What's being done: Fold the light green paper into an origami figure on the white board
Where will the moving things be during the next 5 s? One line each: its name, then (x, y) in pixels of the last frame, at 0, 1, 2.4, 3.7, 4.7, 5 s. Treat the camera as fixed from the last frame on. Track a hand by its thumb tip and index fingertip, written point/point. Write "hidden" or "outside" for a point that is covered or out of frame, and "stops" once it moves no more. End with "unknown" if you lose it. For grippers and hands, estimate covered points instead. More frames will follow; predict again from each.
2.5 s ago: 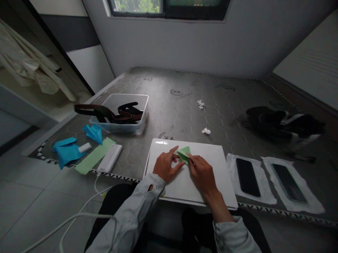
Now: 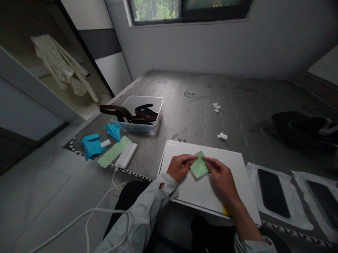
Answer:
right hand: (205, 162)/(202, 158) (206, 164)/(202, 163) (201, 166)/(195, 165) (217, 164)/(213, 160) (207, 167)/(202, 163) (202, 167)/(205, 162)

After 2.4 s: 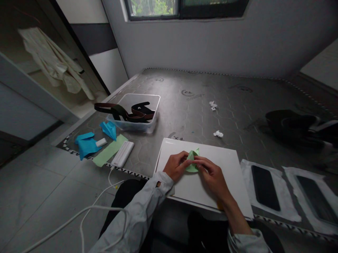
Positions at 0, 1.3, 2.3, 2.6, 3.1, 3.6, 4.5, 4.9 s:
left hand: (193, 159)/(194, 160) (187, 153)/(188, 157) (189, 156)/(190, 159) (192, 161)/(193, 157) (189, 156)/(187, 149) (192, 159)/(193, 152) (192, 160)/(189, 160) (193, 161)/(195, 162)
right hand: (197, 164)/(192, 163) (212, 162)/(209, 158) (203, 164)/(198, 160) (198, 164)/(201, 160) (199, 171)/(194, 159) (200, 161)/(199, 163) (201, 160)/(198, 155) (201, 161)/(198, 158)

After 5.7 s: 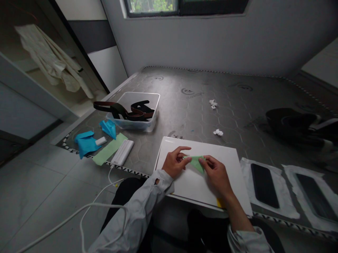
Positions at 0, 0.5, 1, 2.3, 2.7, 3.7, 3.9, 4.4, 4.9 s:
light green origami paper: (197, 163) (197, 164) (198, 162) (197, 160) (194, 160) (193, 162) (192, 162) (195, 155) (197, 152)
left hand: (192, 158)/(191, 149) (196, 163)/(198, 160) (194, 161)/(198, 159) (190, 160)/(193, 156) (188, 160)/(194, 156) (191, 159)/(191, 155) (191, 157)/(191, 157) (185, 151)/(184, 151) (182, 149)/(182, 152)
right hand: (200, 159)/(198, 161) (201, 158)/(198, 154) (202, 157)/(199, 155) (202, 162)/(198, 152) (200, 163)/(195, 159) (199, 161)/(196, 160) (199, 161)/(196, 161) (206, 156)/(204, 154) (211, 155)/(214, 152)

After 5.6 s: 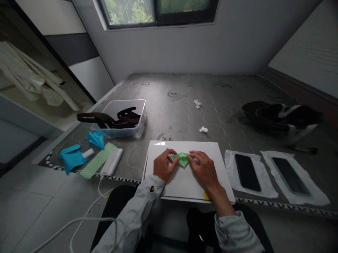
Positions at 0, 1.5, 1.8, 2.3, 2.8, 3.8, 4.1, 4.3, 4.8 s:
left hand: (178, 157)/(176, 155) (179, 158)/(181, 156) (179, 158)/(181, 156) (182, 163)/(184, 155) (182, 166)/(186, 155) (179, 158)/(180, 158) (178, 157)/(178, 157) (176, 155)/(173, 152) (180, 160)/(178, 154)
right hand: (189, 157)/(187, 157) (185, 161)/(181, 158) (188, 159)/(184, 155) (188, 159)/(184, 157) (190, 159)/(187, 158) (188, 162)/(184, 159) (187, 160)/(186, 156) (187, 158)/(189, 150) (183, 157)/(181, 155)

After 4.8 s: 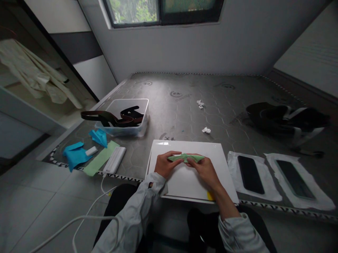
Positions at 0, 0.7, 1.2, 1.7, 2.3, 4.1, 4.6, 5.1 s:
light green origami paper: (185, 157) (189, 156) (196, 153) (198, 153) stops
left hand: (183, 160)/(181, 154) (180, 155)/(181, 154) (177, 154)/(180, 152) (183, 160)/(182, 164) (182, 171)/(176, 173) unknown
right hand: (187, 158)/(185, 155) (198, 151)/(196, 150) (207, 153)/(206, 149) (180, 173)/(182, 174) (153, 216)/(157, 203) unknown

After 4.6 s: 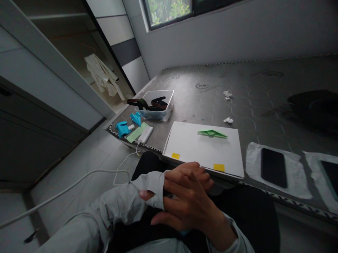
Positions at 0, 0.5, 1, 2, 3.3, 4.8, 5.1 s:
light green origami paper: (212, 134) (212, 134) (212, 134) (202, 133) (189, 141) stops
left hand: (206, 189)/(200, 190) (203, 177)/(201, 176) (192, 150)/(189, 153) (182, 144)/(183, 152) (186, 144)/(184, 149) (186, 143)/(187, 143) (188, 145)/(186, 141)
right hand: (150, 226)/(146, 199) (158, 213)/(159, 203) (212, 142)/(210, 144) (205, 135)/(204, 137) (190, 144)/(190, 146) stops

